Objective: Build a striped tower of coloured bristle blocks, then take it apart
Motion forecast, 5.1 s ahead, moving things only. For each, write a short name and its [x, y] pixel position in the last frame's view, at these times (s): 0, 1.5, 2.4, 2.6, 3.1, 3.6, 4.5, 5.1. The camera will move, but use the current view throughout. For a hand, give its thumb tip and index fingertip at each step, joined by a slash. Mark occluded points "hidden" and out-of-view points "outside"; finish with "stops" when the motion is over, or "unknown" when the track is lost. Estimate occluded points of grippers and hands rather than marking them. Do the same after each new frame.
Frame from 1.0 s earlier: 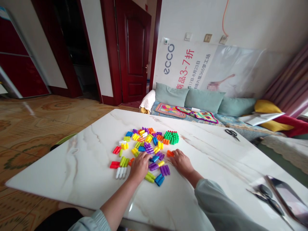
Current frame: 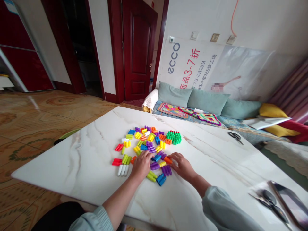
orange block: [168, 160] [176, 144] stops
orange block: hidden hidden hidden hidden hidden hidden [145, 134] [144, 161]
left hand: [148, 159]/[154, 158] [148, 159]/[154, 158] [148, 159]/[154, 158] [148, 159]/[154, 158] [149, 157]/[155, 156] [132, 139]/[135, 138] [147, 139]/[146, 137] [146, 163]/[150, 157]
right hand: [171, 163]/[168, 159] [177, 146]/[178, 144] [177, 150]/[174, 149] [176, 154]/[173, 151] [175, 162]/[173, 155] stops

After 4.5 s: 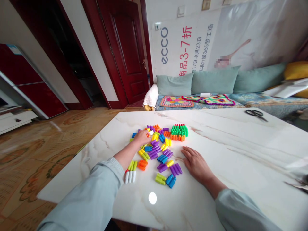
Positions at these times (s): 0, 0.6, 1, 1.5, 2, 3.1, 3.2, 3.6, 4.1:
orange block: [167, 134] [167, 134] [167, 134] [167, 134] [167, 134] [168, 133] [168, 133] [168, 130] [186, 154]
orange block: [148, 135] [150, 164] [149, 173] [149, 173] [149, 173] [149, 173] [149, 173] [149, 173] hidden
orange block: [157, 128] [157, 128] [157, 128] [159, 128] [158, 128] hidden hidden hidden [148, 139]
left hand: [150, 139]/[150, 137] [152, 166]/[156, 159] [155, 133]/[157, 125] [157, 134]/[160, 130] [157, 132]/[160, 128] [166, 136]/[169, 132] [167, 137]/[169, 133] [170, 135]/[169, 131] [181, 159]/[181, 151]
right hand: [185, 158]/[181, 151] [185, 159]/[181, 151] [185, 159]/[181, 151] [186, 159]/[181, 151] [186, 159]/[181, 151] [186, 159]/[181, 151] [186, 159]/[181, 151] [183, 158]/[184, 146] [186, 157]/[185, 156]

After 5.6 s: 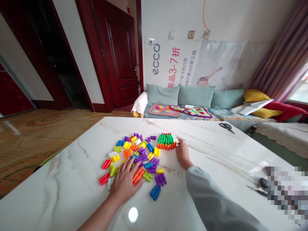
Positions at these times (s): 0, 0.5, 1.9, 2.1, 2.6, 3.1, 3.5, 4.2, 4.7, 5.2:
orange block: [133, 148] [133, 148] [133, 148] [133, 148] [133, 148] [133, 148] [135, 147] [160, 154] [167, 163] [167, 163]
orange block: [133, 139] [133, 139] [132, 138] [132, 138] [135, 139] [135, 137] [143, 142] [162, 152] [172, 164] [172, 164]
left hand: [141, 178]/[140, 162] [140, 177]/[140, 162] [132, 144]/[134, 138] [132, 142]/[134, 138] [138, 145]/[137, 138] [134, 140]/[137, 138] [132, 152]/[138, 147] [159, 157]/[164, 151] [156, 161]/[161, 156] [125, 156]/[127, 153]
right hand: [179, 147]/[178, 140] [177, 152]/[172, 149] [171, 169]/[169, 159] [171, 169]/[169, 159] [171, 169]/[169, 159] [171, 169]/[169, 159] [171, 168]/[170, 159] [170, 168]/[170, 158] [171, 168]/[174, 154] [172, 168]/[172, 157]

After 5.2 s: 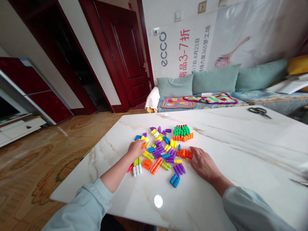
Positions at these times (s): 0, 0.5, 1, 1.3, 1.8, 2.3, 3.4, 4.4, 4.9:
orange block: [147, 164] [149, 162] [151, 159] [152, 156] [154, 153] [189, 153] hidden hidden hidden
orange block: [154, 169] [154, 169] [157, 169] [158, 169] [157, 156] [195, 156] hidden hidden [195, 161]
orange block: [159, 162] [158, 163] [160, 162] [161, 163] [159, 150] [193, 152] hidden hidden hidden
orange block: [183, 153] [183, 153] [183, 153] [182, 154] [190, 159] hidden [182, 154] [182, 150] [180, 144]
orange block: [143, 146] hidden hidden hidden hidden hidden hidden [174, 152] [174, 154]
orange block: [189, 155] [189, 155] [189, 155] [191, 157] [193, 160] hidden hidden [197, 158] [207, 155]
pile of mixed coloured blocks: [155, 150] [155, 150] [155, 150] [155, 150] [155, 150] [155, 150] [153, 150] [146, 146] [145, 146]
left hand: [144, 148]/[145, 145] [155, 170]/[159, 161] [159, 168]/[161, 157] [159, 168]/[162, 159] [159, 154]/[160, 146] [191, 156]/[193, 152] [190, 198]/[191, 180] [169, 162]/[170, 153] [170, 163]/[170, 153]
right hand: [190, 158]/[190, 148] [189, 158]/[189, 150] [190, 159]/[189, 147] [189, 161]/[180, 152] [189, 162]/[188, 158] [194, 159]/[191, 150] [190, 162]/[183, 151] [194, 156]/[193, 153] [174, 155]/[170, 150]

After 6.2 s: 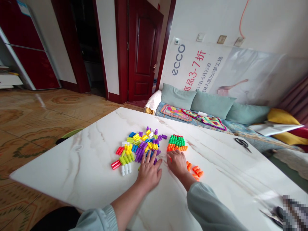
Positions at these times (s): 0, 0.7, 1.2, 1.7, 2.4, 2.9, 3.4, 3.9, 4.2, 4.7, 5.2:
orange block: [196, 175] [196, 175] [196, 175] [196, 175] [196, 175] [196, 175] [193, 165] [173, 172] [177, 173] [184, 154] [184, 152]
orange block: hidden hidden hidden hidden [190, 166] [190, 167] [181, 161] [164, 168] stops
orange block: [174, 159] [175, 159] [179, 151] [177, 150] stops
left hand: [161, 170]/[163, 160] [161, 169]/[163, 160] [161, 170]/[163, 160] [161, 169]/[163, 160] [161, 170]/[162, 160] [160, 169]/[162, 160] [161, 169]/[162, 159] [161, 169]/[164, 165] [160, 169]/[163, 168] stops
right hand: [169, 156]/[167, 155] [176, 163]/[175, 156] [178, 155]/[181, 153] [177, 157]/[175, 155] [191, 155]/[189, 154] [197, 171]/[184, 166] [186, 164]/[185, 163] [167, 172]/[165, 169] [172, 173]/[170, 172] [185, 154]/[184, 153] [184, 153]/[184, 151]

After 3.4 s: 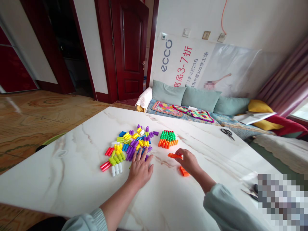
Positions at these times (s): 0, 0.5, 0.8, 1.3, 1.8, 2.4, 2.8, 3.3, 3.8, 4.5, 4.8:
orange block: [179, 157] [161, 166] [165, 167] [174, 148] [174, 146] [170, 145] stops
orange block: [171, 155] [155, 164] [154, 164] [154, 164] [154, 164] [155, 162] [177, 147] [177, 144] stops
orange block: [188, 163] [188, 163] [188, 163] [188, 163] [188, 163] [188, 163] [188, 163] [188, 163] [188, 163] [189, 156] [183, 152]
left hand: [152, 165]/[154, 155] [153, 165]/[156, 160] [152, 165]/[155, 164] [153, 165]/[155, 164] [153, 165]/[155, 163] [150, 164]/[154, 159] [152, 165]/[153, 164] stops
right hand: [177, 157]/[176, 156] [159, 167]/[157, 164] [163, 167]/[162, 166] [175, 148]/[175, 147] [175, 147]/[175, 145] [154, 164]/[153, 162] [178, 149]/[177, 148] [179, 147]/[177, 145] [187, 154]/[185, 152] [191, 158]/[187, 157] [185, 154]/[181, 152]

